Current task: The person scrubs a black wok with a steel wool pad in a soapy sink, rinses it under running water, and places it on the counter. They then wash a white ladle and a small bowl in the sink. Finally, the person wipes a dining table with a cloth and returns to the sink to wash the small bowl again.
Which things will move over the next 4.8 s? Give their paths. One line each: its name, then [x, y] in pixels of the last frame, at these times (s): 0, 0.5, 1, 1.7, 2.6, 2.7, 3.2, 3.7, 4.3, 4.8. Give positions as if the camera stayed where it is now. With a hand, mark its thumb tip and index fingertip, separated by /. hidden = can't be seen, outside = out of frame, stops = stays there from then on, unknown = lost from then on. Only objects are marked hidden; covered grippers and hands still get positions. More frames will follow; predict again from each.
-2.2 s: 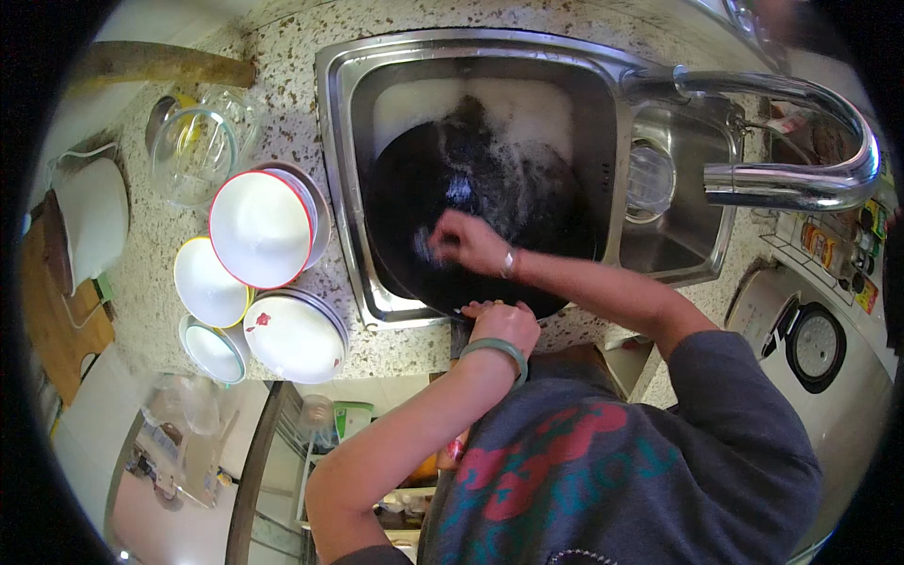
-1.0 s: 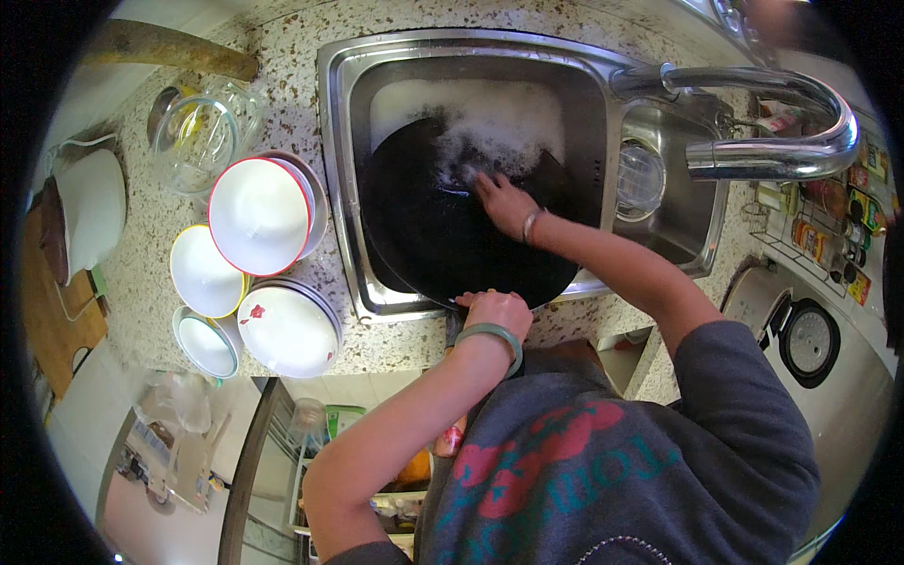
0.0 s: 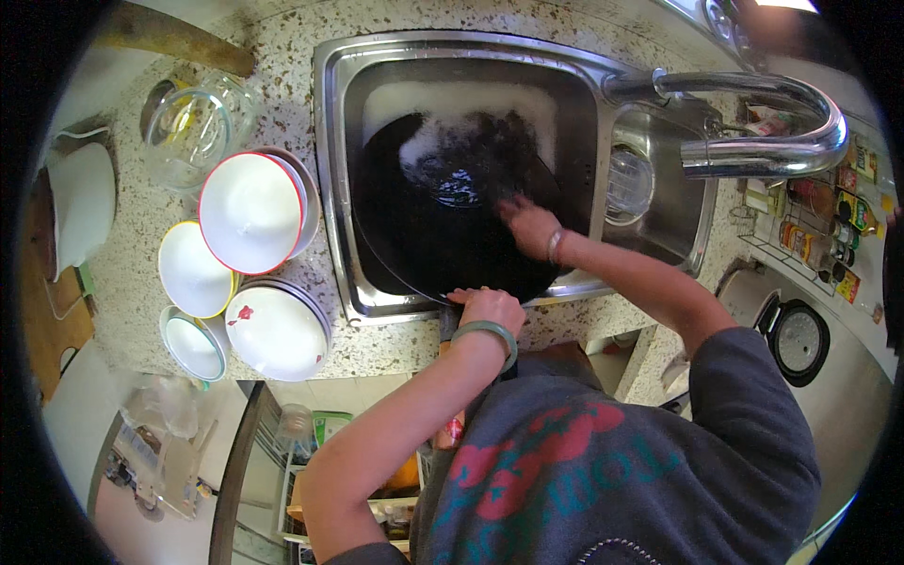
black wok with wooden handle: [460, 210] [460, 212] [462, 205] [481, 232] [469, 233] stops
steel wool pad: [501, 202] [486, 161] [489, 172] [447, 187] [414, 189] [403, 246] [398, 244] [384, 219] [402, 144] [398, 149]
left hand: [492, 318]/[493, 292] [485, 314]/[493, 302] [446, 321]/[454, 286] [493, 322]/[494, 322] [496, 324]/[496, 322] stops
right hand: [514, 229]/[500, 210] [501, 198]/[487, 175] [499, 199]/[484, 178] [469, 229]/[440, 205] [440, 230]/[404, 207] [449, 267]/[404, 249] [442, 261]/[395, 238] [425, 240]/[386, 217] [415, 193]/[388, 166] [415, 194]/[382, 166]

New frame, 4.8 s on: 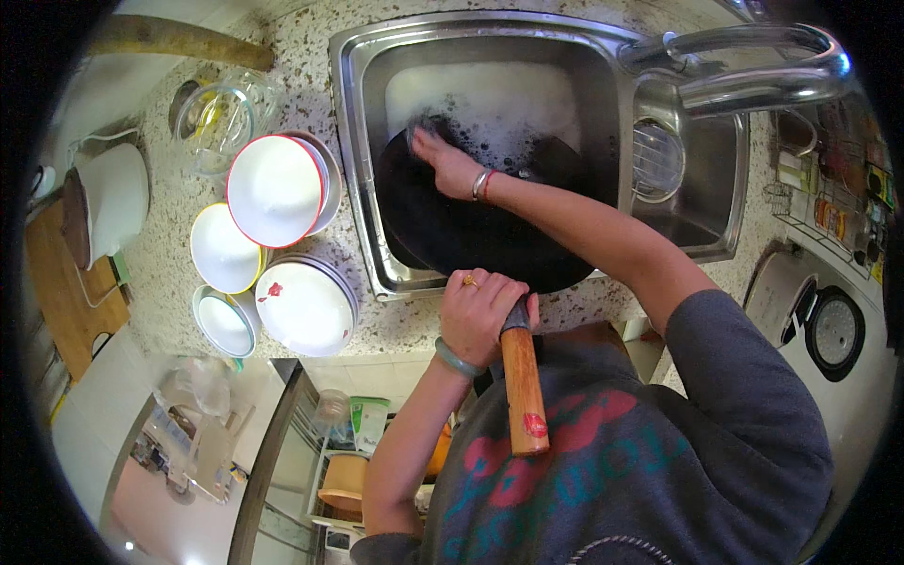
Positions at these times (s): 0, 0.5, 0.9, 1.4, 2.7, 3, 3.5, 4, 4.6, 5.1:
steel wool pad: [418, 134] [405, 147] [423, 125] [450, 144] [458, 143] [462, 211] [477, 178] [480, 151] [478, 148] [497, 161]
left hand: [524, 296]/[521, 291] [524, 294]/[520, 289] [523, 296]/[521, 291] [526, 292]/[523, 285] [550, 296]/[541, 297] [550, 299]/[540, 299] stops
right hand: [439, 177]/[404, 152] [430, 186]/[395, 164] [445, 168]/[410, 138] [470, 192]/[448, 169] [482, 183]/[454, 153] [498, 227]/[463, 213] [512, 209]/[475, 190] [516, 194]/[486, 175] [515, 195]/[489, 175] [532, 204]/[508, 188]

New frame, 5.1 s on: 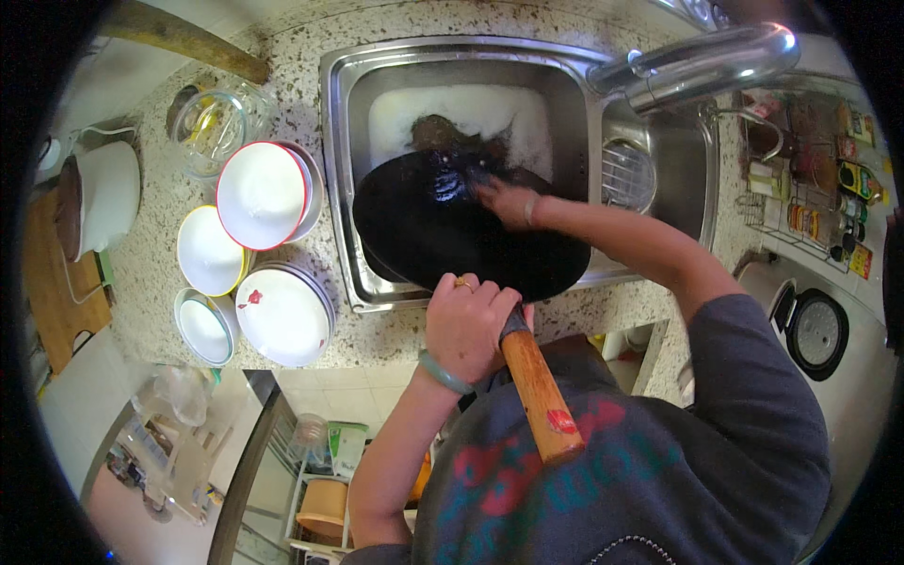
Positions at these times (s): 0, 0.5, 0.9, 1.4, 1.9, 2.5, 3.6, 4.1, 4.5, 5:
steel wool pad: [477, 181] [486, 193] [469, 137] [501, 127] [504, 175] [505, 155] [510, 180] [510, 185] [490, 152] [488, 117]
right hand: [510, 223]/[487, 208] [515, 220]/[486, 208] [482, 160]/[469, 142] [497, 141]/[500, 129] [518, 202]/[503, 186] [520, 178]/[513, 174] [521, 198]/[515, 194] [520, 201]/[514, 197] [506, 175]/[500, 172] [499, 129]/[491, 121]

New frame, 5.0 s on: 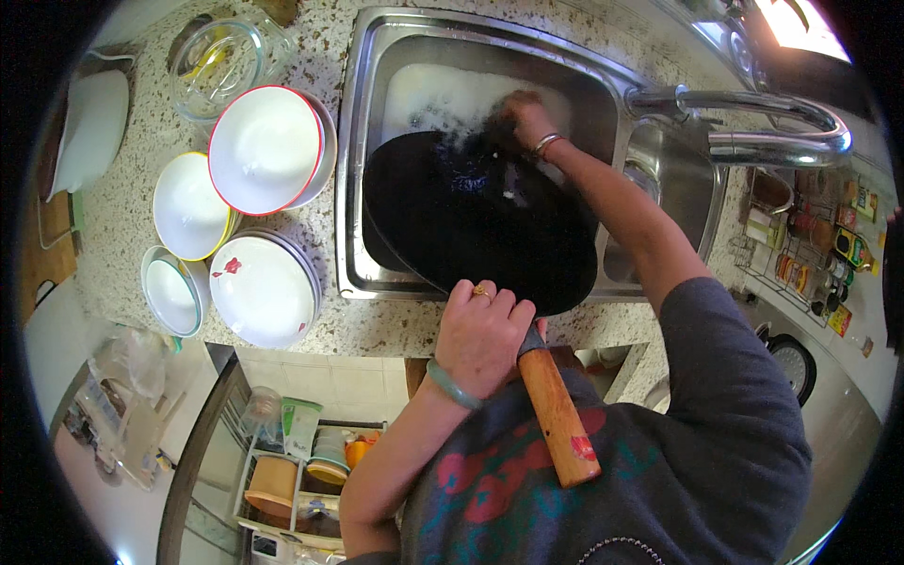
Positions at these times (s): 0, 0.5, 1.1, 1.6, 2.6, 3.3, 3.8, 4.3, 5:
steel wool pad: [504, 113] [528, 152] [537, 253] [519, 267] [491, 249] [479, 229] [469, 234] [469, 235] [459, 162]
right hand: [513, 127]/[506, 117] [537, 166]/[529, 158] [544, 254]/[538, 247] [527, 266]/[521, 259] [492, 246]/[486, 236] [494, 232]/[478, 219] [502, 252]/[468, 234] [497, 245]/[462, 231] [481, 202]/[456, 175]

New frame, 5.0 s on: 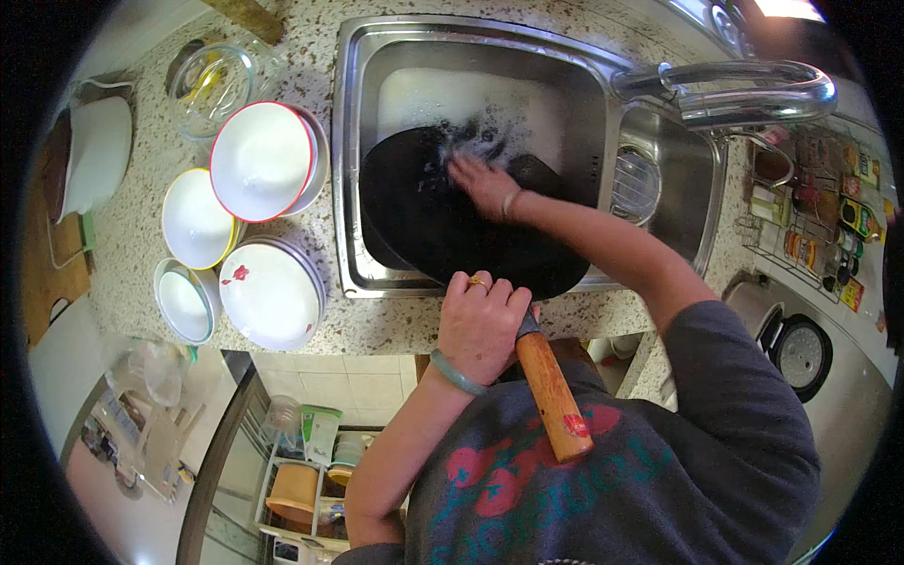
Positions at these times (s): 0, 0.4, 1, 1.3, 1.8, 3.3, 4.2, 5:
black wok with wooden handle: [475, 213] [483, 228] [483, 221] [477, 222] [476, 222] [481, 218] [540, 219] [534, 173]
steel wool pad: [455, 161] [453, 243] [444, 174] [455, 242] [450, 240] [472, 164] [540, 109] [515, 161]
left hand: [528, 307]/[520, 298] [537, 308]/[523, 308] [546, 299]/[530, 301] [542, 298]/[526, 300] [541, 301]/[526, 301] [540, 301]/[525, 300] [557, 270]/[533, 269] [459, 127]/[435, 118]
right hand: [479, 199]/[453, 174] [492, 254]/[450, 239] [477, 214]/[442, 179] [493, 257]/[447, 237] [488, 258]/[443, 232] [499, 201]/[468, 180] [541, 126]/[528, 100] [516, 205]/[521, 163]

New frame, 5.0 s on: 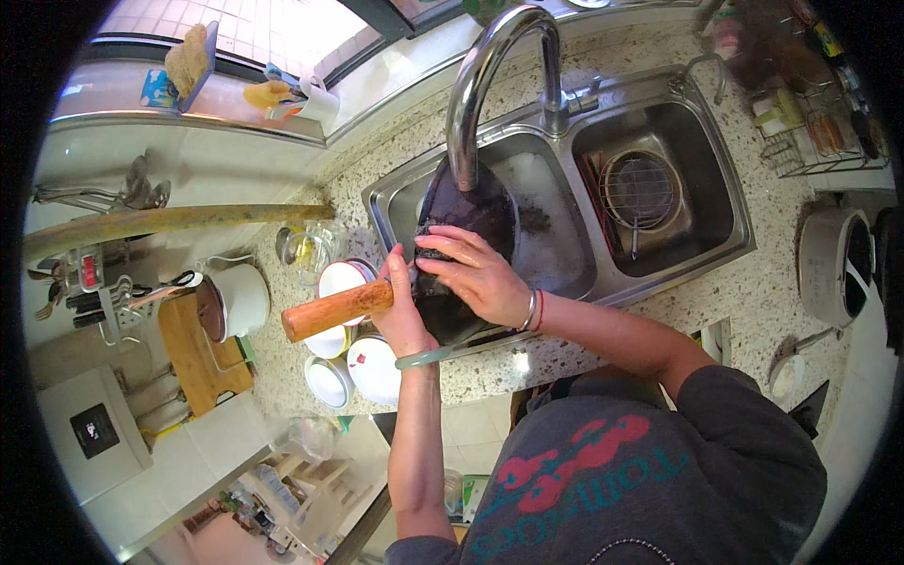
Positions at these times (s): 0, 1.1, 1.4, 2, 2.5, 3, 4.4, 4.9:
black wok with wooden handle: [466, 251] [453, 249] [461, 239] [425, 253] [440, 262] [457, 262] stops
steel wool pad: [428, 258] [426, 178] [405, 220] [537, 227] [460, 244] hidden [458, 237] [454, 239]
left hand: [390, 258]/[398, 250] [392, 254]/[395, 249] [394, 256]/[400, 253] [353, 272]/[363, 263] [386, 285]/[404, 268] [403, 282]/[419, 272] [400, 278]/[421, 265] [402, 283]/[425, 268]
right hand: [445, 280]/[429, 259] [446, 189]/[434, 178] [428, 237]/[410, 219] [536, 235]/[538, 227] [479, 269]/[459, 242] [477, 216]/[473, 203] [467, 258]/[459, 236] [465, 260]/[451, 244]

